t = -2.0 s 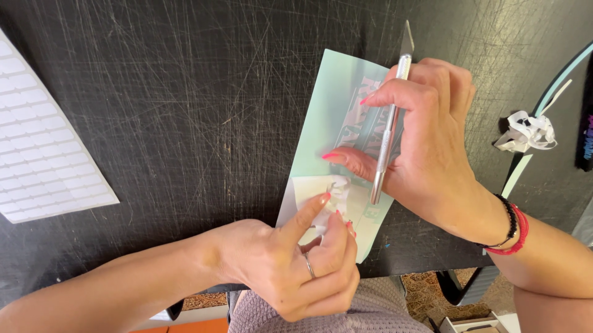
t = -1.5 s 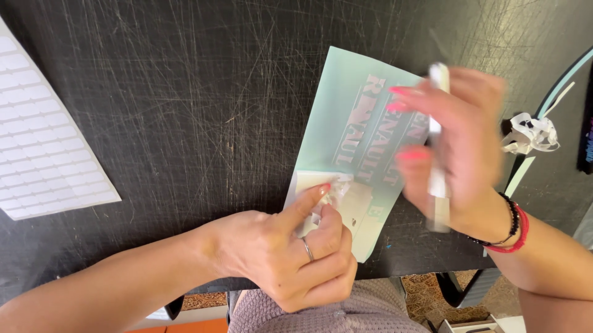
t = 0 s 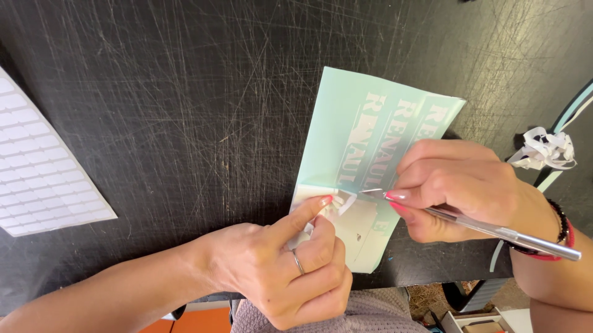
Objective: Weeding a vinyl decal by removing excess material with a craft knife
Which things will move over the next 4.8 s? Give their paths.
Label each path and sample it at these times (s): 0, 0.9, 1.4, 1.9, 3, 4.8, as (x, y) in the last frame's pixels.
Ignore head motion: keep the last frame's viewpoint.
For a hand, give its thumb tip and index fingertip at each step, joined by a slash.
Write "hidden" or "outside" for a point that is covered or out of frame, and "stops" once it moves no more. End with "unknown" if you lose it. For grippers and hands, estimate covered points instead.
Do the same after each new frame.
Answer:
silver craft knife: (463, 221) (449, 222) (446, 223) (440, 224) (428, 231) hidden
mint green Renault decal sheet: (365, 166) (366, 168) (366, 167) (365, 169) (362, 169) (358, 250)
white excess vinyl piece: (331, 206) (330, 208) (330, 208) (334, 208) (326, 222) (326, 261)
left hand: (339, 266)/(333, 264) (339, 264)/(332, 264) (341, 267)/(334, 265) (335, 297)/(329, 281) (333, 299)/(327, 285) (306, 241)/(298, 272)
right hand: (398, 207)/(405, 202) (385, 207)/(399, 204) (382, 207)/(397, 205) (383, 210)/(392, 201) (373, 195)/(409, 208) unknown

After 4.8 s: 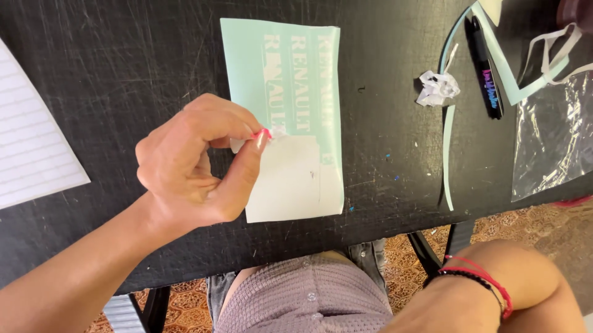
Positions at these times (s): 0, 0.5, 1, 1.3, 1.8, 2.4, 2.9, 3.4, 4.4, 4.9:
silver craft knife: hidden (298, 212) (292, 232) (296, 231) (333, 192) (312, 199) (312, 190) (305, 229) (282, 227) (282, 225)
mint green Renault decal sheet: (289, 122) (275, 121) (273, 124) (262, 124) (257, 128) (260, 127) (256, 128) (254, 133) (257, 129) (257, 128)
white excess vinyl piece: (269, 135) (243, 120) (259, 156) (255, 156) (245, 163) (255, 167) (237, 170) (226, 146) (228, 157) (228, 159)
left hand: (252, 125)/(248, 141) (257, 116)/(251, 120) (240, 194)/(260, 197) (232, 183)/(260, 197) (239, 194)/(245, 205) (251, 193)/(261, 201) (241, 179)/(243, 153) (259, 187)/(197, 126) (233, 174)/(216, 136) (231, 174)/(214, 138)

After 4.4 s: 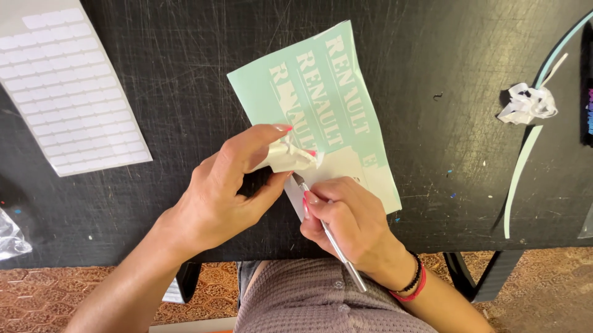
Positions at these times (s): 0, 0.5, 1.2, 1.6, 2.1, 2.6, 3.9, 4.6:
silver craft knife: (327, 231) (326, 229) (357, 219) (357, 191) (361, 191) (383, 244) (433, 185) (440, 156)
mint green Renault decal sheet: (320, 130) (319, 128) (318, 126) (314, 130) (321, 131) (338, 131) (358, 118) (357, 106)
white excess vinyl piece: (285, 155) (285, 158) (280, 158) (262, 198) (192, 197) (330, 211) (521, 77) (521, 77)
left hand: (283, 169)/(275, 131) (281, 168)/(273, 132) (281, 172)/(269, 130) (230, 191)/(265, 173) (197, 208)/(189, 170) (321, 240)/(357, 219) (414, 232)/(398, 177) (314, 148)/(304, 132)
right hand: (311, 202)/(315, 203) (314, 197)/(313, 200) (344, 187)/(351, 197) (312, 181)/(343, 178) (316, 186)/(344, 180) (340, 220)/(354, 212) (410, 184)/(403, 144) (379, 135)/(381, 133)

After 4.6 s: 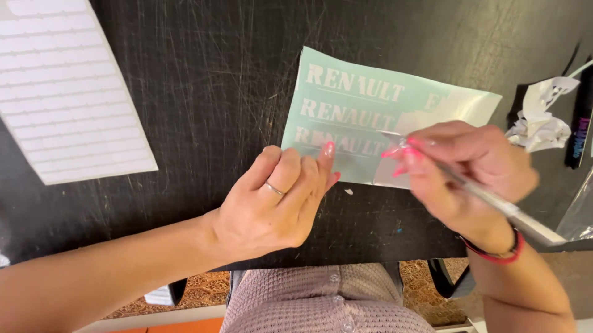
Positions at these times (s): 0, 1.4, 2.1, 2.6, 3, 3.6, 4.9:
silver craft knife: (468, 185) (413, 187) (411, 188) (416, 186) (412, 187) (407, 192) (409, 190)
left hand: (338, 166)/(331, 150) (342, 165)/(331, 142) (338, 163)/(329, 140) (337, 163)/(331, 138) (337, 165)/(333, 138) (336, 163)/(328, 139) (335, 163)/(328, 138)
right hand: (406, 158)/(406, 154) (370, 159)/(386, 160) (372, 155)/(385, 160) (371, 154)/(387, 161) (367, 157)/(382, 161) (364, 161)/(379, 162) (366, 162)/(382, 162)

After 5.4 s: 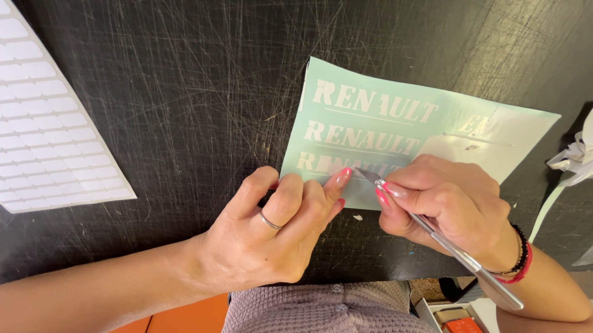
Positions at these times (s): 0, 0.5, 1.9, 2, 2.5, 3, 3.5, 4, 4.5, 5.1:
left hand: (347, 200)/(340, 168) (348, 200)/(334, 178) (350, 203)/(347, 166) (350, 202)/(347, 167) (351, 205)/(351, 165) (351, 210)/(350, 167) (352, 212)/(349, 175) (352, 204)/(343, 171) stops

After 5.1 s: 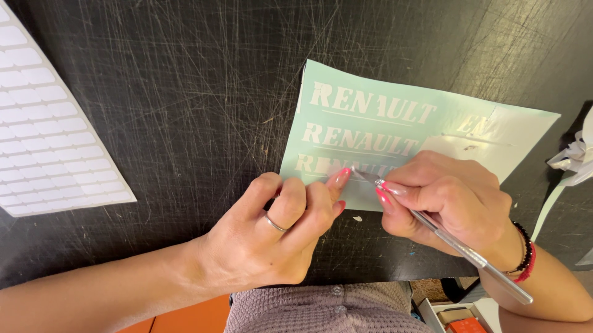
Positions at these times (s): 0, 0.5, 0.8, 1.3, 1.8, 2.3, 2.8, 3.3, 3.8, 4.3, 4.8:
silver craft knife: (438, 231) (438, 232) (438, 232) (440, 232) (440, 229) (444, 230) (439, 231) (426, 235) (418, 248) (417, 250) (414, 241)
left hand: (348, 202)/(332, 177) (349, 201)/(336, 174) (348, 202)/(336, 174) (349, 200)/(333, 176) (349, 200)/(335, 175) (348, 199)/(331, 176) (349, 197)/(332, 177) (349, 193)/(325, 183) (350, 191)/(325, 182) (349, 190)/(328, 178) (348, 208)/(325, 194)
right hand: (385, 189)/(406, 195) (383, 189)/(402, 195) (382, 191)/(401, 196) (382, 193)/(405, 199) (385, 189)/(404, 192) (389, 189)/(409, 193) (385, 188)/(405, 194) (379, 190)/(393, 192) (375, 190)/(388, 197) stops

